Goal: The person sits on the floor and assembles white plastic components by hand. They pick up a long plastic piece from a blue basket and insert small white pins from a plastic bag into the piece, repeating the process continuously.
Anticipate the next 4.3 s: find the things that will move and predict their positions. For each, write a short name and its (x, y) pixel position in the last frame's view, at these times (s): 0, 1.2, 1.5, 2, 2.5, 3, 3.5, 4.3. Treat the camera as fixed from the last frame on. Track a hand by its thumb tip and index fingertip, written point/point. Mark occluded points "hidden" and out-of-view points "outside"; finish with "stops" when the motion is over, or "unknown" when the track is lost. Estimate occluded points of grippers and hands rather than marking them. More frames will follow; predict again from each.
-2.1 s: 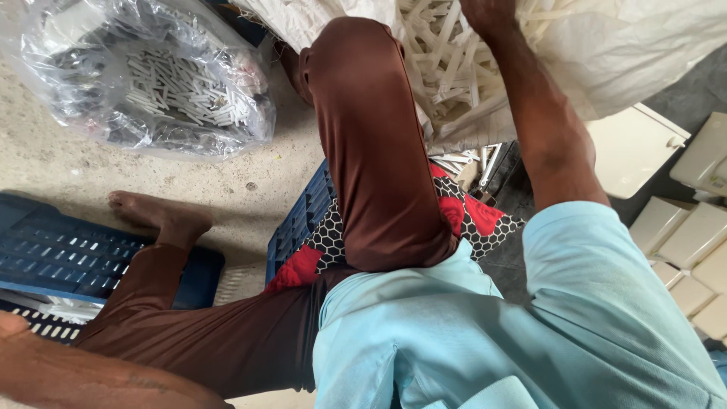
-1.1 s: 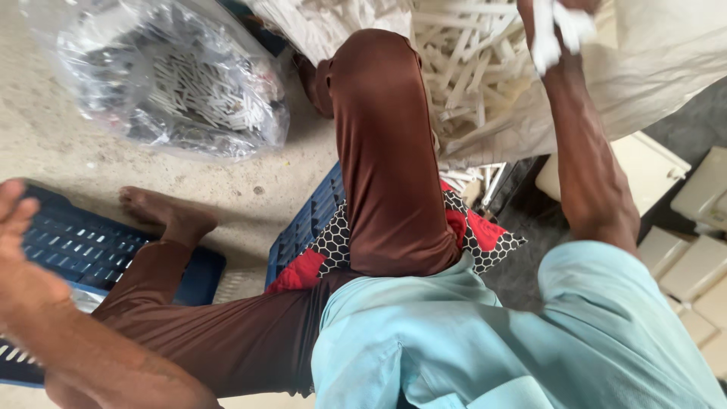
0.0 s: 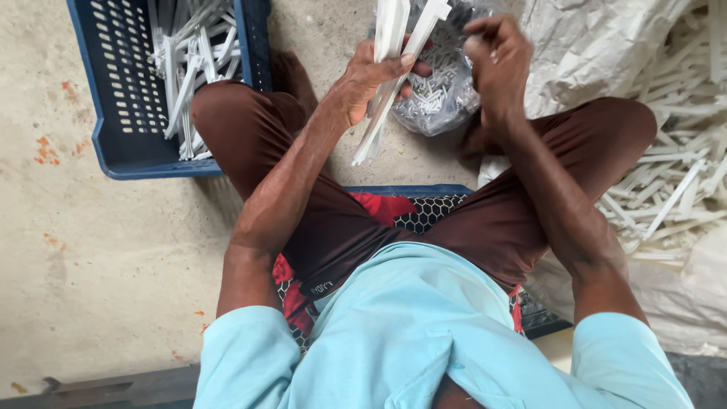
bunch of long white plastic strips: (393, 68) (420, 94) (411, 87) (411, 91) (414, 97) (407, 96) (409, 93) (414, 97)
left hand: (411, 65)/(420, 44) (424, 101)/(425, 91) (412, 90)/(411, 84) (412, 94)/(412, 82) (415, 101)/(415, 88) stops
right hand: (468, 50)/(470, 34) (498, 88)/(494, 95) (477, 81)/(483, 79) (464, 86)/(471, 79) (462, 85)/(464, 91) (462, 82)/(463, 96) (471, 78)/(473, 91) (468, 82)/(471, 100)

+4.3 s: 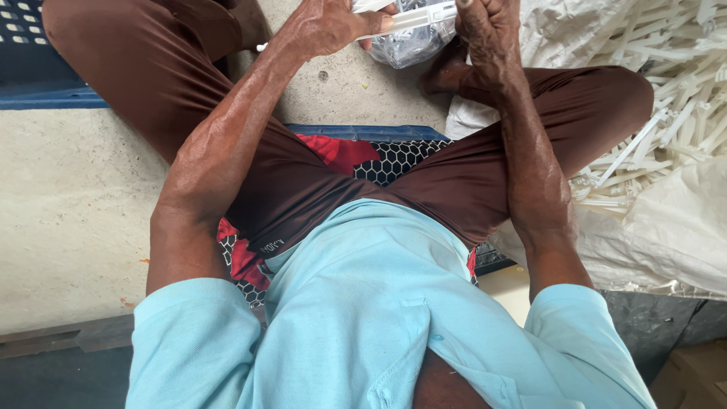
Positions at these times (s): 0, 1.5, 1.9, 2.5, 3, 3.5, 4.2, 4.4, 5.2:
bunch of long white plastic strips: (384, 19) (401, 61) (400, 69) (396, 75) (401, 70) (405, 75) (403, 80) (402, 83) (404, 77)
left hand: (386, 21)/(387, 12) (405, 65)/(405, 59) (406, 75)/(405, 66) (399, 77)/(400, 68) (403, 73)/(402, 63) (405, 80)/(403, 67) (404, 86)/(403, 75) (404, 88)/(403, 77) (406, 82)/(405, 74)
right hand: outside/(465, 30) (482, 48)/(476, 54) (474, 52)/(469, 67) (465, 62)/(462, 83) (466, 72)/(459, 65) (470, 67)/(461, 82) (474, 76)/(471, 71) (473, 85)/(467, 85) (466, 74)/(466, 79)

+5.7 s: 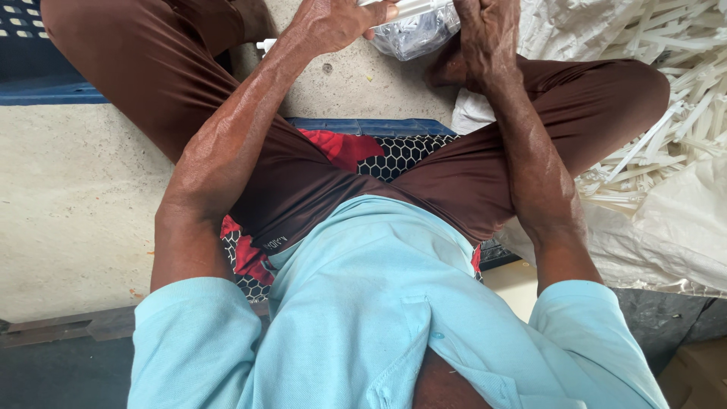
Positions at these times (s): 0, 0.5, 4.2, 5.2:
bunch of long white plastic strips: (392, 8) (395, 13) outside outside
left hand: (393, 15)/(386, 5) (400, 20)/(393, 8) outside outside
right hand: outside/(463, 2) outside/(468, 25) outside outside

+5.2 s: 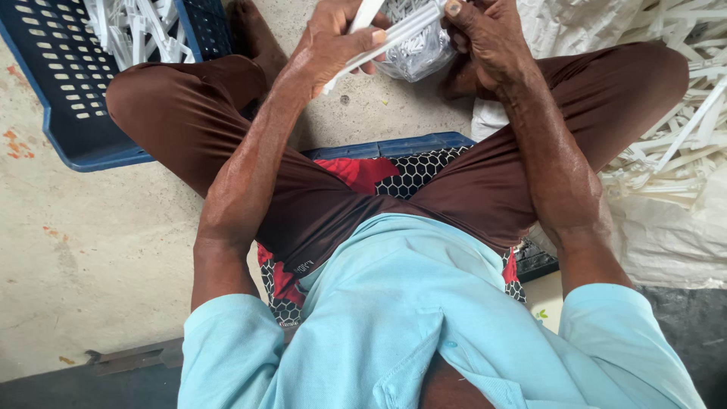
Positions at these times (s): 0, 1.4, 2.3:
bunch of long white plastic strips: (381, 34) (383, 17) (386, 28)
left hand: (377, 32)/(378, 24) (374, 24)/(372, 10) (382, 33)/(375, 20)
right hand: (448, 7)/(448, 20) outside/(489, 10) (479, 16)/(486, 22)

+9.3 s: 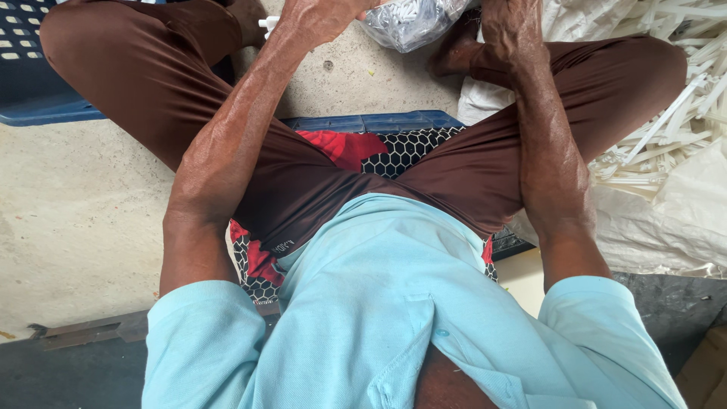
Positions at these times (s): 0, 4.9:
bunch of long white plastic strips: (354, 2) (333, 6)

